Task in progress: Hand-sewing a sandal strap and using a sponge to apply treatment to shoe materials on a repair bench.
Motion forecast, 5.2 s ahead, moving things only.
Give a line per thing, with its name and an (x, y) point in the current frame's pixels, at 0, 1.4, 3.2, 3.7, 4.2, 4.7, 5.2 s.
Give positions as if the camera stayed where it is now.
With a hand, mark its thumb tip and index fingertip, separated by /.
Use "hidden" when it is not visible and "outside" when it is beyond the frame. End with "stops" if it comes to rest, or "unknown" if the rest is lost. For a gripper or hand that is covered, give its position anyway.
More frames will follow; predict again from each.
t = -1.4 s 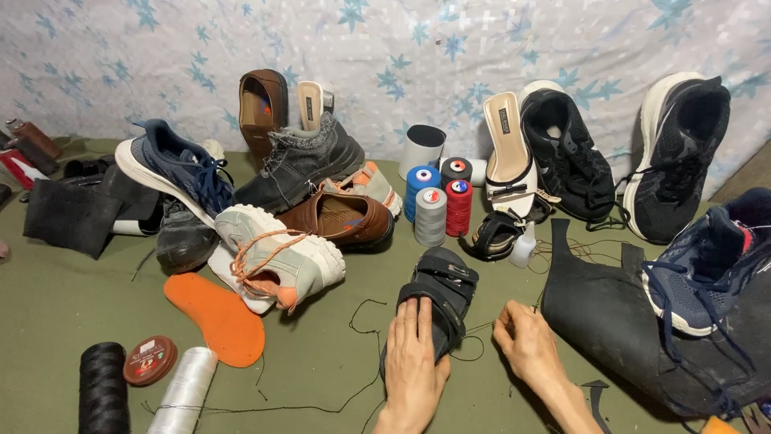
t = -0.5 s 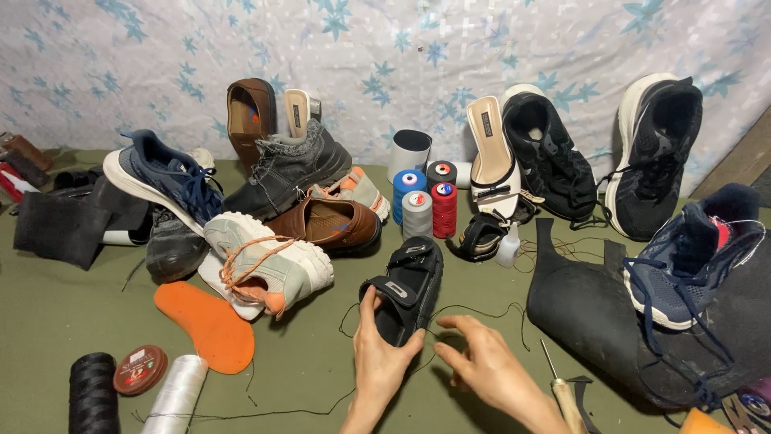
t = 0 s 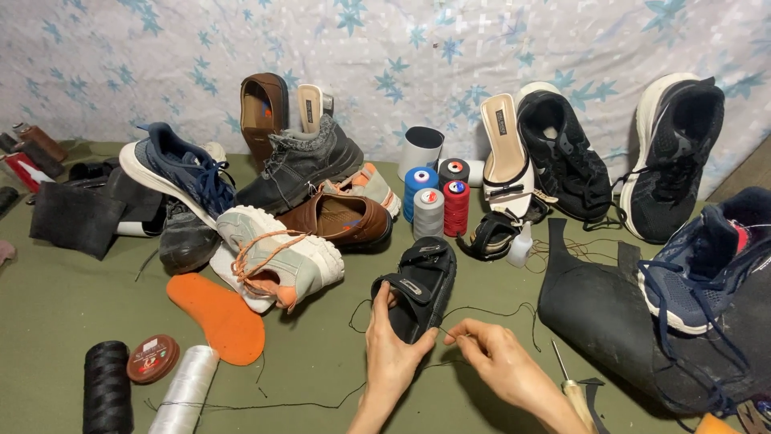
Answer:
black two-strap sandal: (420, 291) (437, 299) (432, 334) (432, 334) (439, 310) (422, 314) (414, 322)
length of black sewing thread: (473, 310) (534, 322) outside (515, 406) (529, 413) (460, 340) (449, 321)
left hand: (434, 330)/(385, 283) (445, 341)/(420, 294) outside outside/(349, 404) (449, 340)/(431, 322) (405, 300)/(401, 319) (398, 301)/(385, 325)
right hand: (462, 337)/(448, 350) outside (578, 417)/(556, 428) (672, 399)/(653, 411) outside (469, 335)/(458, 333) (451, 320)/(450, 327)

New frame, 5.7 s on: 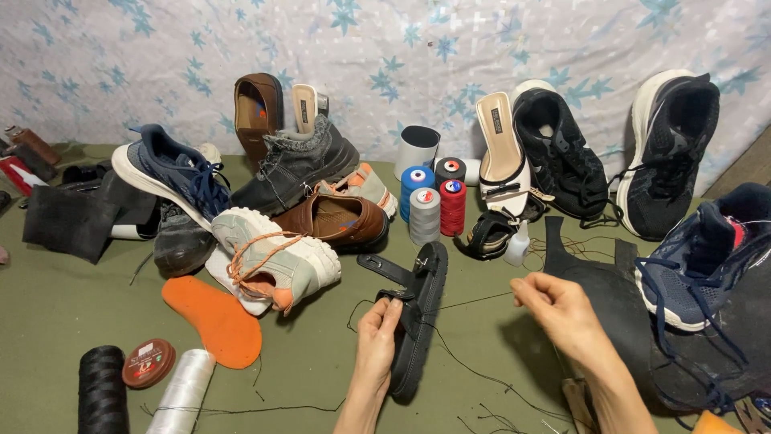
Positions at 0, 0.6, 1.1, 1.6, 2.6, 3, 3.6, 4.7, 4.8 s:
black two-strap sandal: (416, 319) (410, 315) (400, 310) (397, 311) (397, 307) stops
length of black sewing thread: (478, 299) (496, 282) (510, 275) (517, 276) (512, 270) (510, 277) (476, 369) (472, 307) (473, 307)
left hand: (399, 301)/(390, 324) (384, 299)/(386, 317) (366, 298)/(373, 314) (365, 298)/(369, 312) (387, 300)/(365, 288) (384, 299)/(391, 297) (391, 302)/(394, 303) (396, 307)/(397, 302) (398, 314)/(400, 299)
right hand: (514, 285)/(522, 309) (573, 254)/(569, 271) (620, 245)/(611, 259) (655, 242)/(650, 257) (638, 253)/(637, 252) (691, 252)/(693, 255) (691, 261)/(734, 244) (415, 344)/(413, 357) (421, 348)/(413, 361)

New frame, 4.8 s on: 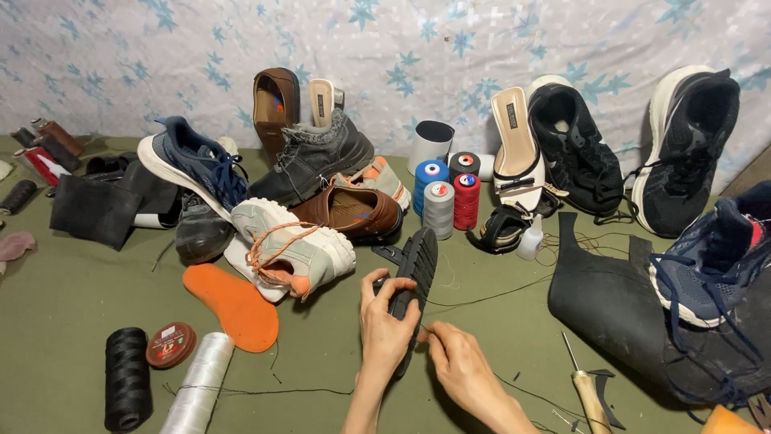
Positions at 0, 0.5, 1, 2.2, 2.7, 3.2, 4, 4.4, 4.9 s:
black two-strap sandal: (413, 289) (434, 290) (431, 283) (425, 277) (428, 280) (424, 282) (422, 293) (428, 291) (435, 293)
length of black sewing thread: (484, 298) (494, 299) (490, 363) hidden hidden (464, 389) (474, 287) (454, 257) (489, 257)
left hand: (411, 303)/(413, 289) (435, 342)/(430, 273) (443, 322)/(429, 276) (429, 310)/(410, 268) (432, 307)/(411, 266) (405, 290)/(403, 264) (390, 318)/(381, 267) (393, 326)/(395, 272) (393, 315)/(407, 279)
right hand: (433, 336)/(425, 349) (445, 327)/(425, 335) (433, 319)/(430, 343) unknown

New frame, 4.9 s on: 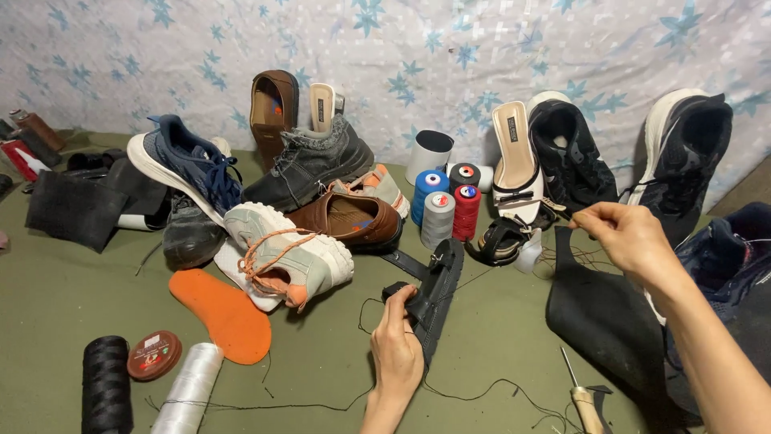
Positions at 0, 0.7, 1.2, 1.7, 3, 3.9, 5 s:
length of black sewing thread: (492, 269) (513, 310) (499, 318) (502, 316) (474, 411) (462, 395) (457, 335)
left hand: (395, 327)/(411, 290) (421, 348)/(410, 310) outside/(585, 429) (467, 420)/(493, 385) (418, 308)/(432, 315) (414, 308)/(426, 304) (412, 308)/(424, 305)
right hand: (575, 219)/(570, 232) (459, 301)/(452, 308) (465, 337)/(466, 341) (466, 351)/(458, 357) (475, 332)/(462, 335) (471, 332)/(470, 324) (446, 371)/(440, 352)

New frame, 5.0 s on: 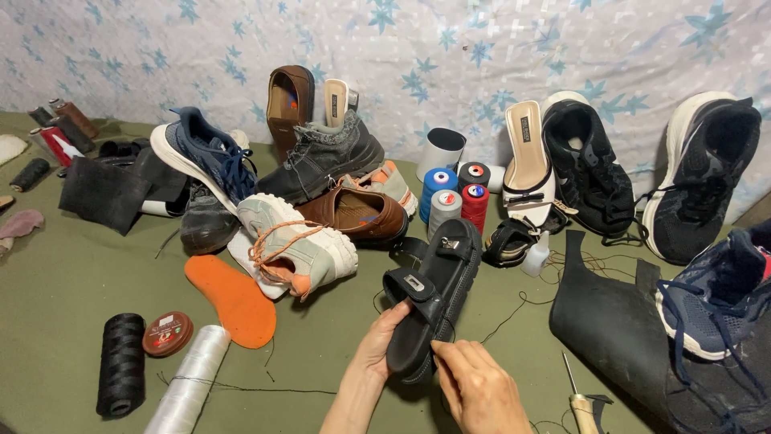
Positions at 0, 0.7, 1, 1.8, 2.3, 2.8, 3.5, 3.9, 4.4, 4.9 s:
length of black sewing thread: (452, 332) (443, 381) (463, 399) (463, 399) (463, 399) (463, 399) (463, 399) (467, 396) (471, 392) (485, 335)
left hand: (411, 302)/(423, 300) (412, 303)/(424, 300) (413, 304)/(425, 300) (413, 302)/(409, 281) (414, 301)/(404, 281) (424, 310)/(403, 301) (419, 307)/(403, 300) (411, 299)/(423, 303) (414, 303)/(427, 306) (409, 299)/(421, 308)
right hand: (438, 366)/(434, 347) (445, 358)/(440, 346) (524, 318)/(531, 285) (460, 355)/(457, 335) (464, 356)/(464, 329) (452, 335)/(462, 312) (468, 324)/(461, 331) (475, 327)/(462, 324) (463, 339)/(452, 346) (441, 370)/(434, 375)

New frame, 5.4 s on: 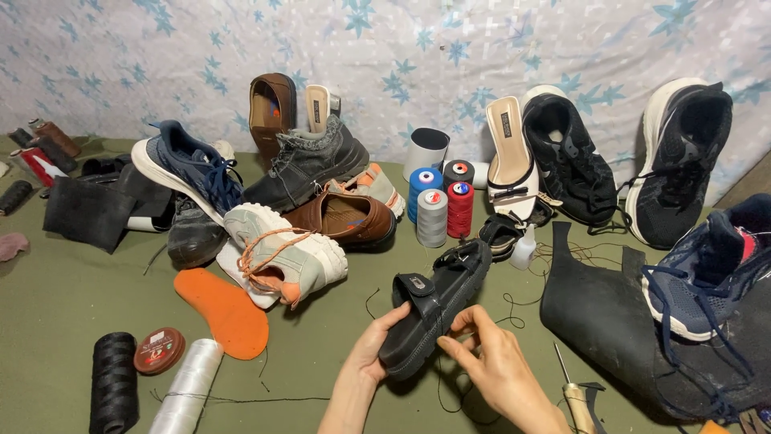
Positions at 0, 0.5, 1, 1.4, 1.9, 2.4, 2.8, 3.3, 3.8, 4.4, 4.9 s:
black two-strap sandal: (432, 309) (442, 316) (444, 319) (441, 317) (449, 301) (448, 297) (452, 297) (454, 295) (458, 294) (474, 314) (440, 322)
length of black sewing thread: (453, 389) (450, 392) (450, 392) (450, 392) (450, 392) (450, 392) (450, 392) (450, 392) (462, 393) (473, 396) (473, 396)
left hand: (410, 305)/(425, 314) (417, 310)/(433, 321) (421, 314)/(434, 326) (391, 293)/(416, 309) (429, 329)/(422, 310) (426, 321)/(411, 309) (422, 323)/(416, 310) (427, 314)/(423, 300) (431, 318)/(426, 307) (458, 360)/(426, 293) (383, 336)/(403, 326)
right hand: (443, 340)/(457, 337) (447, 335)/(466, 340) (468, 328)/(475, 304) (452, 328)/(448, 296) (451, 325)/(450, 297) (457, 322)/(447, 292) (439, 335)/(441, 295) (465, 318)/(468, 294) (457, 345)/(450, 334) (538, 349)/(523, 338) (541, 360)/(524, 350)

